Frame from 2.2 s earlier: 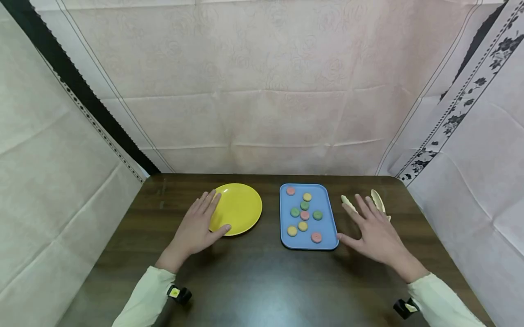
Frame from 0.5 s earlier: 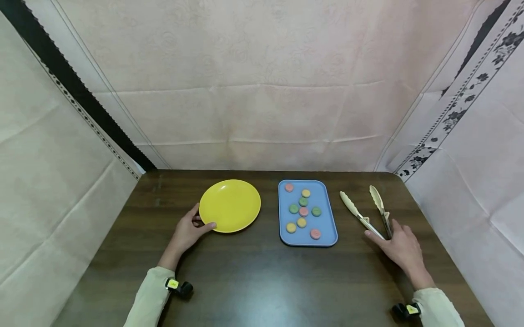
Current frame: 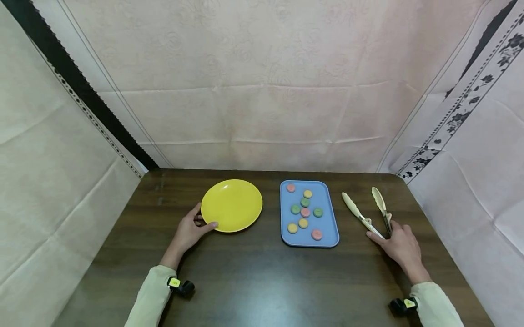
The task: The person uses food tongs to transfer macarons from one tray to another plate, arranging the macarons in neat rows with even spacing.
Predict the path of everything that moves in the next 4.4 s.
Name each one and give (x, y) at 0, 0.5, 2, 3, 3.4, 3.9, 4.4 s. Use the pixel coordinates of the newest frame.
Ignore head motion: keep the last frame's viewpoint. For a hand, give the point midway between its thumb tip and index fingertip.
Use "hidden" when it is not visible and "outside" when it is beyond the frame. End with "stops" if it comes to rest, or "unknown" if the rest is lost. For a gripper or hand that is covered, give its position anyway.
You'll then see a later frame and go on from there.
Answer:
cream-tipped metal tongs: (374, 216) (375, 217) (358, 226) (347, 236) (347, 234) (346, 235) (345, 224)
pink macaron: (317, 234) (317, 234) (317, 234) (317, 234) (317, 233) (318, 233) (316, 217)
right hand: (377, 228) (382, 227) (369, 234) (362, 244) (362, 242) (362, 243) (360, 234)

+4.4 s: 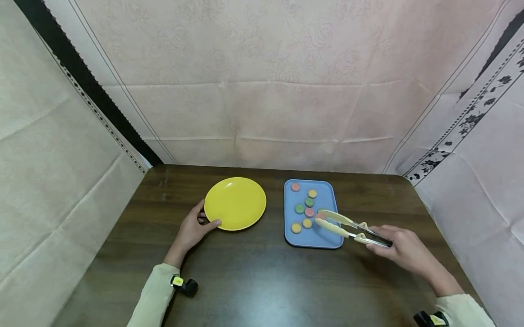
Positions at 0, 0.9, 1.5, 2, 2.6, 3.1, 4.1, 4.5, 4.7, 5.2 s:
cream-tipped metal tongs: (355, 230) (308, 193) (272, 186) (256, 188) (249, 192) (246, 194) (300, 195) (324, 207) (333, 216) (337, 231)
pink macaron: (320, 217) (278, 180) (244, 176) (232, 180) (227, 187) (224, 191) stops
right hand: (365, 236) (319, 202) (280, 191) (265, 193) (257, 197) (254, 198) (307, 202) (334, 216) (343, 225) (347, 241)

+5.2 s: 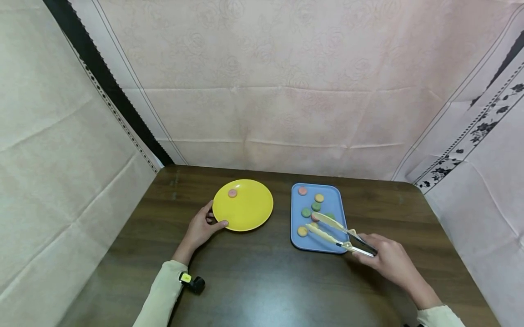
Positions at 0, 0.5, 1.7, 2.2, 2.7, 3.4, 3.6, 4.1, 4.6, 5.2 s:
cream-tipped metal tongs: (344, 235) (346, 240) (345, 238) (332, 219) (308, 202) (279, 192) (275, 193) (268, 195) (265, 197) (280, 190)
yellow macaron: (314, 226) (314, 226) (314, 221) (302, 203) (278, 190) (253, 182) (249, 184) (245, 189) (242, 191) (242, 192)
right hand: (354, 246) (354, 250) (355, 247) (343, 227) (317, 211) (288, 198) (282, 199) (275, 200) (272, 202) (285, 196)

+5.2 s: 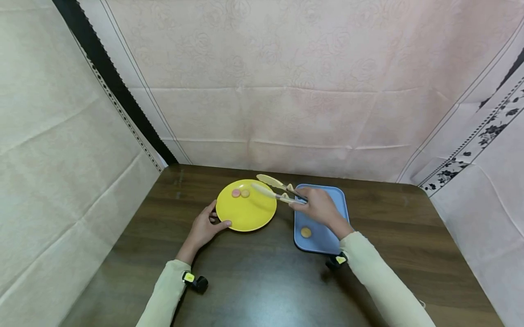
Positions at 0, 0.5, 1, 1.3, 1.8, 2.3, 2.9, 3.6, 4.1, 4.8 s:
cream-tipped metal tongs: (284, 191) (319, 198) (337, 216) (340, 225) (339, 239) (338, 243) (338, 244) (338, 238) (334, 221) (318, 196)
yellow macaron: (306, 233) (306, 233) (306, 233) (306, 233) (306, 233) (306, 233) (307, 231) (306, 223) (302, 206) (286, 183)
right hand: (289, 197) (328, 206) (348, 225) (350, 235) (349, 248) (348, 252) (348, 252) (349, 247) (345, 230) (328, 203)

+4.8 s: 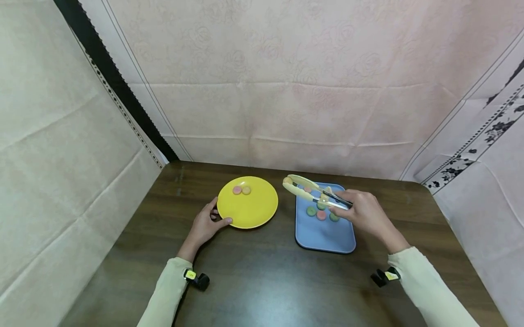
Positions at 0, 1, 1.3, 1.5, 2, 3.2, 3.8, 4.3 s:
cream-tipped metal tongs: (319, 193) (288, 187) (284, 190) (283, 193) (282, 193) (347, 195) (370, 216) (370, 224)
yellow macaron: (287, 181) (263, 178) (260, 183) (259, 186) (258, 188) stops
right hand: (329, 201) (296, 192) (291, 195) (291, 196) (289, 197) (355, 204) (379, 226) (379, 234)

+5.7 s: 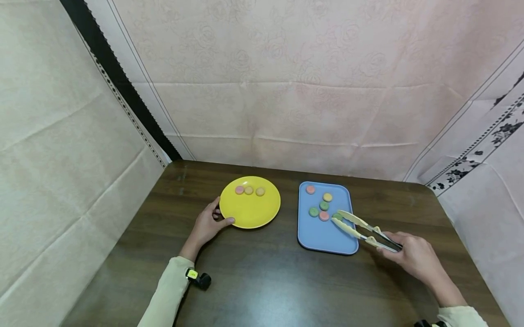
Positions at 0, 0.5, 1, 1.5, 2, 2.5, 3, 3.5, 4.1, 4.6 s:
cream-tipped metal tongs: (369, 233) (370, 228) (358, 212) (338, 200) (310, 192) (287, 191) (271, 193) (263, 199) (264, 198) (283, 191)
green macaron: (337, 216) (338, 210) (325, 196) (305, 187) (278, 183) (257, 184) (243, 189) (238, 196) stops
right hand: (378, 242) (380, 237) (367, 222) (348, 208) (320, 199) (297, 196) (280, 197) (272, 203) (273, 202) (291, 197)

